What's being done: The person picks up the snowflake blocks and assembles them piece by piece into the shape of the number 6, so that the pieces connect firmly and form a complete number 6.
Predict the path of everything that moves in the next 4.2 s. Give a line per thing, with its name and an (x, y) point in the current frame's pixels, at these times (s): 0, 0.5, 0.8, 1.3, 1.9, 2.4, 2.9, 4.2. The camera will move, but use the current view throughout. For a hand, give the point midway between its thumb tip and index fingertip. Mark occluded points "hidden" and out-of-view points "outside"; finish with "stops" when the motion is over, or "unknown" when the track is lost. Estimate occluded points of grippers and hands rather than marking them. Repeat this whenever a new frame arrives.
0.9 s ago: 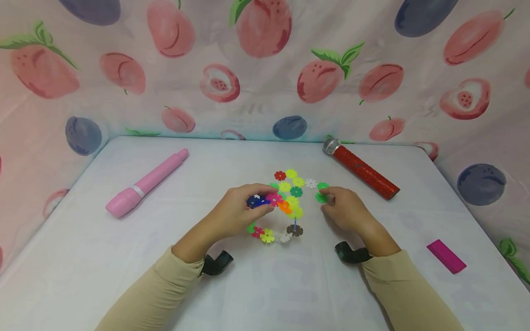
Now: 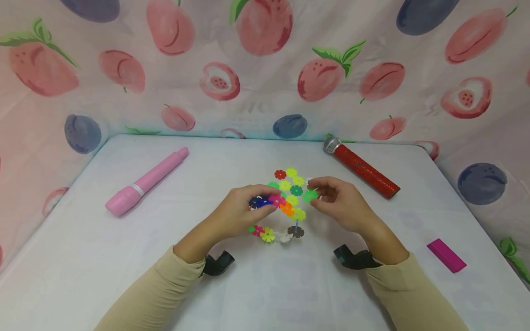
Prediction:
green snowflake block: (310, 196) (296, 199) (295, 199) (295, 202) (296, 203) (295, 205) (279, 196) (279, 207)
right hand: (311, 194) (301, 199) (300, 199) (299, 202) (300, 202) (297, 204) (310, 192) (323, 199)

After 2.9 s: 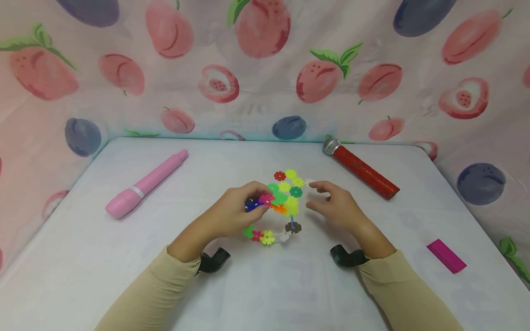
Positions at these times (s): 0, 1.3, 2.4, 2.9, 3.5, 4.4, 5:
multicolored snowflake block assembly: (272, 218) (274, 226) (264, 218) (268, 219) (259, 220) (251, 219) (254, 217)
green snowflake block: (278, 198) (278, 209) (273, 204) (274, 208) (265, 200) (257, 198) (259, 198)
green snowflake block: hidden (326, 200) (286, 203) (285, 207) (276, 197) (267, 195) (269, 195)
yellow snowflake block: (291, 202) (291, 202) (291, 202) (291, 202) (291, 202) (296, 209) (301, 216)
left hand: (272, 203) (278, 212) (273, 207) (277, 210) (267, 204) (259, 201) (264, 199)
right hand: (310, 193) (322, 200) (293, 207) (293, 209) (293, 202) (298, 211) (300, 214)

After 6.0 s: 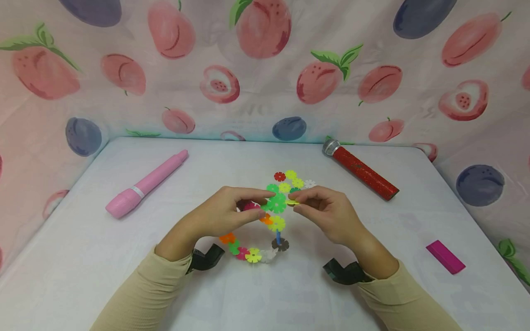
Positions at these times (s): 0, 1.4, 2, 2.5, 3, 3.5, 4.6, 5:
green snowflake block: (267, 206) (267, 207) (267, 210) (257, 197) hidden hidden hidden hidden
green snowflake block: (277, 203) (277, 206) (277, 208) (266, 194) (263, 197) (261, 195) (265, 199) (266, 200)
yellow snowflake block: (292, 202) (291, 205) (291, 208) (276, 191) (274, 192) (272, 191) (278, 194) (279, 196)
green snowflake block: (280, 197) (280, 197) (280, 197) (280, 197) (282, 202) (284, 207) (298, 188) (295, 191)
left hand: (269, 206) (272, 211) (274, 208) (262, 193) (261, 196) (260, 195) (262, 199) (264, 202)
right hand: (297, 206) (297, 205) (294, 206) (286, 211) (282, 209) (286, 212) (301, 187) (298, 190)

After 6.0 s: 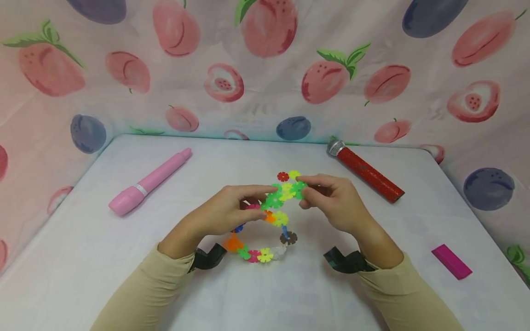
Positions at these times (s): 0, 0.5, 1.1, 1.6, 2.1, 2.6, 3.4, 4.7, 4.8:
multicolored snowflake block assembly: (263, 227) (263, 239) (266, 230) (267, 233) (266, 234) (264, 235) (262, 236) (261, 244) (261, 244)
green snowflake block: (273, 200) (268, 206) (260, 195) (260, 198) (258, 202) (255, 205) (254, 207) (253, 212) (252, 212)
yellow snowflake block: (286, 195) (278, 197) (265, 185) (265, 187) (262, 191) (260, 194) (259, 194) (258, 201) (258, 201)
green snowflake block: (299, 190) (287, 189) (271, 174) (270, 176) (267, 181) (264, 184) (263, 183) (265, 191) (264, 191)
green snowflake block: (276, 189) (276, 189) (276, 189) (276, 189) (276, 189) (276, 189) (279, 193) (274, 205) (274, 205)
left hand: (273, 205) (270, 208) (265, 198) (263, 198) (262, 188) (260, 188) (259, 188) (260, 194) (260, 194)
right hand: (300, 187) (297, 188) (285, 208) (282, 217) (287, 209) (279, 196) (279, 200) stops

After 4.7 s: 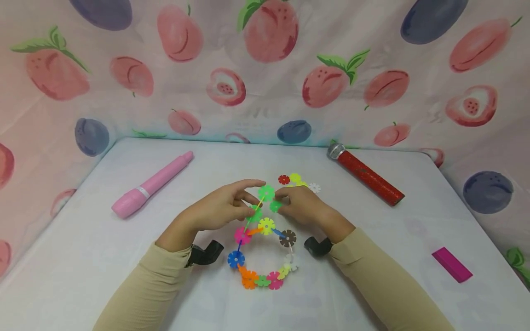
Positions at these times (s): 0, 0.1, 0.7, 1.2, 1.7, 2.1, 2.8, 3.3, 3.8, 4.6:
green snowflake block: (276, 207) (275, 207) (284, 207) (288, 197) (287, 191) (284, 194) (285, 192) stops
dark teal snowflake block: hidden hidden hidden hidden hidden hidden hidden (302, 196) (303, 205) (275, 177)
right hand: (278, 203) (278, 203) (285, 209) (284, 201) (289, 195) (290, 196) (290, 190) (302, 201) (303, 203) (305, 192)

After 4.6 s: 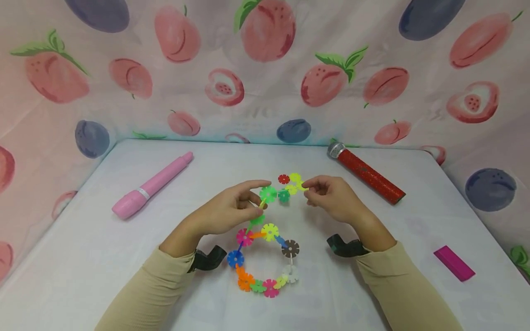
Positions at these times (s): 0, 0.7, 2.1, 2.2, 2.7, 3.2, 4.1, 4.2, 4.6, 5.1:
yellow snowflake block: (291, 189) (291, 189) (304, 206) (302, 205) (294, 186) (294, 184) (291, 184) (292, 183) (286, 184) (286, 185)
right hand: (305, 192) (294, 202) (298, 207) (299, 204) (297, 185) (299, 183) (295, 183) (294, 183) (297, 182) (312, 191)

